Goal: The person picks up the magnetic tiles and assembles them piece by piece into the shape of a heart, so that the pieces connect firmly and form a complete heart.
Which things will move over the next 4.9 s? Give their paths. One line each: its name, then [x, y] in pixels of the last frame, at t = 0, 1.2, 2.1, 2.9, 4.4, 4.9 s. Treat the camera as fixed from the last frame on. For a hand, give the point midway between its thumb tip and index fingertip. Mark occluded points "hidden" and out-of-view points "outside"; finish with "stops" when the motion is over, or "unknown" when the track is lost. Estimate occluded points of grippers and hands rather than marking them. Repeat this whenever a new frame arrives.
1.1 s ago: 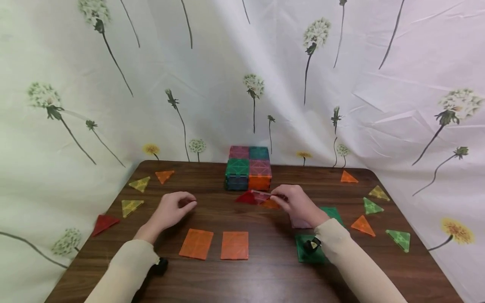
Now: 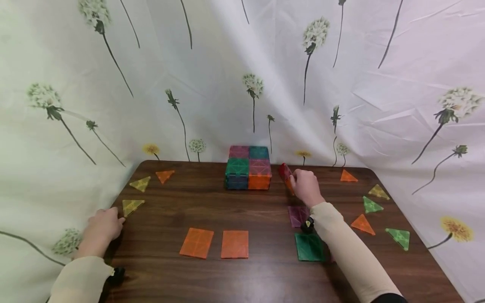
red triangle tile: hidden [154, 211] [215, 209] [226, 205] [236, 204] [239, 205]
orange triangle tile: [362, 224] [362, 224] [362, 224] [359, 223] [272, 200] [252, 203]
right hand: [282, 178] [273, 176] [321, 197] [347, 225] [267, 200] [247, 201]

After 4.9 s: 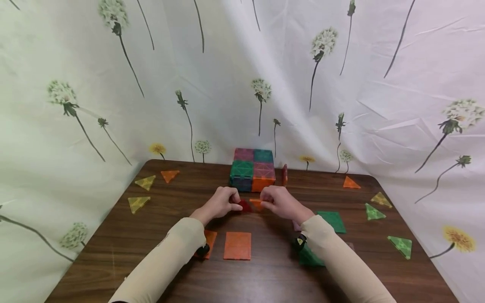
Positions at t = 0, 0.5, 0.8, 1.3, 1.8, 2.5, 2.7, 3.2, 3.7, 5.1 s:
red triangle tile: [243, 206] [246, 204] [246, 206] [252, 203] stops
yellow triangle tile: [136, 203] [136, 203] [136, 203] [136, 203] [141, 201] [142, 205] [149, 205] [195, 198] [235, 206] [241, 209]
left hand: [230, 206] [236, 204] [237, 202] [200, 193] [135, 199] [132, 204] [142, 205] [189, 199] [222, 206] [234, 204]
right hand: [251, 203] [249, 202] [250, 203] [258, 208] [259, 210] [259, 210] [259, 210] [259, 210] [259, 209] [252, 203]

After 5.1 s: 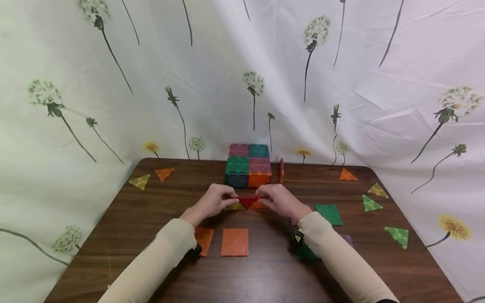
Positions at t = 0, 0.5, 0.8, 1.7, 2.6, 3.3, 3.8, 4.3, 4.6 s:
red triangle tile: [247, 202] [247, 202] [256, 197] [302, 169] [300, 171] stops
orange triangle tile: [257, 205] [258, 206] [266, 204] [304, 180] [302, 184] stops
yellow triangle tile: [236, 206] [236, 205] [242, 198] [297, 166] stops
yellow triangle tile: [140, 182] [140, 182] [140, 182] [146, 187] [146, 196] [184, 198] [198, 201] [210, 199] [213, 200]
left hand: [229, 201] [224, 196] [193, 193] [138, 193] [140, 195] [171, 198] [184, 203] [198, 199] [200, 200]
right hand: [247, 200] [247, 201] [257, 198] [298, 174] [294, 177] [308, 180] [345, 197] [382, 229] [385, 235]

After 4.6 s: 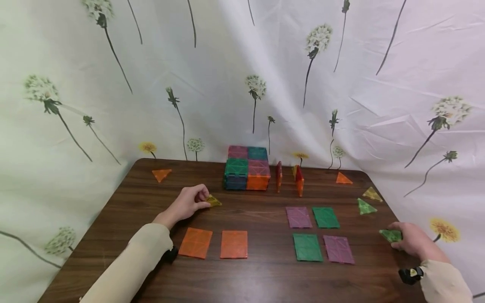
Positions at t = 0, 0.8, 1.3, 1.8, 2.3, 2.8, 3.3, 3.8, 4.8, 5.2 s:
yellow triangle tile: [213, 201] [224, 204] [228, 205] [235, 206] [239, 207] stops
light green triangle tile: [392, 236] [332, 204] [276, 204] [253, 201] [245, 203] [245, 204] [247, 205] stops
left hand: [199, 202] [210, 205] [213, 206] [221, 207] [224, 207] [229, 202] stops
right hand: [380, 237] [321, 206] [265, 206] [241, 205] [236, 204] [237, 204] [244, 201] [296, 191] [352, 207] [344, 205]

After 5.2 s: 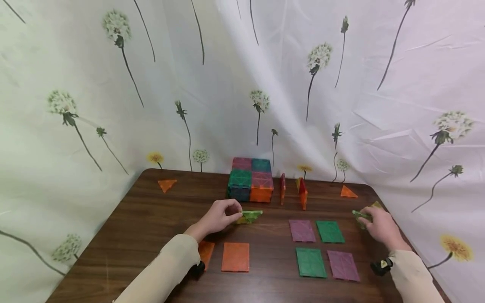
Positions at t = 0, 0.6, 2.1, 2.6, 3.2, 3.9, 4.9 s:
yellow triangle tile: [242, 220] [243, 219] [243, 219] [243, 219] [243, 211] [303, 169] [316, 184]
light green triangle tile: [252, 215] [252, 215] [252, 215] [253, 216] [256, 210] [313, 175] [319, 187]
light green triangle tile: [361, 217] [313, 209] [263, 218] [263, 219] [269, 217] [321, 188] [320, 199]
orange triangle tile: [166, 184] [166, 184] [166, 184] [166, 184] [166, 184] [166, 184] [176, 196]
left hand: [233, 213] [233, 214] [233, 214] [233, 214] [221, 210] [164, 195] [165, 201]
right hand: [349, 218] [305, 207] [256, 218] [251, 215] [259, 212] [315, 181] [315, 196]

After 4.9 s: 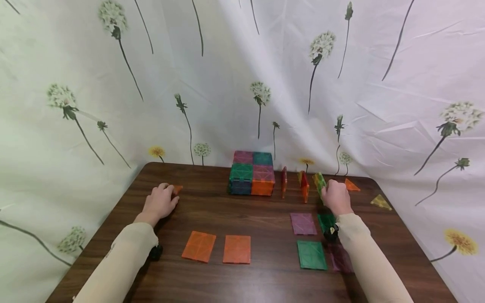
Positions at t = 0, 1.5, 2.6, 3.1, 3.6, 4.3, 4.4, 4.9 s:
orange triangle tile: [177, 189] [197, 200] [213, 206] [217, 208] [219, 208] [222, 208] [224, 208] [231, 210]
yellow triangle tile: [380, 201] [380, 201] [371, 203] [373, 205] [353, 210] [281, 212] [277, 213] [264, 213]
left hand: [167, 195] [184, 198] [198, 208] [205, 208] [205, 209] [209, 208] [210, 207] [217, 208]
right hand: [317, 190] [345, 190] [362, 205] [361, 207] [345, 207] [276, 207] [270, 208] [256, 208]

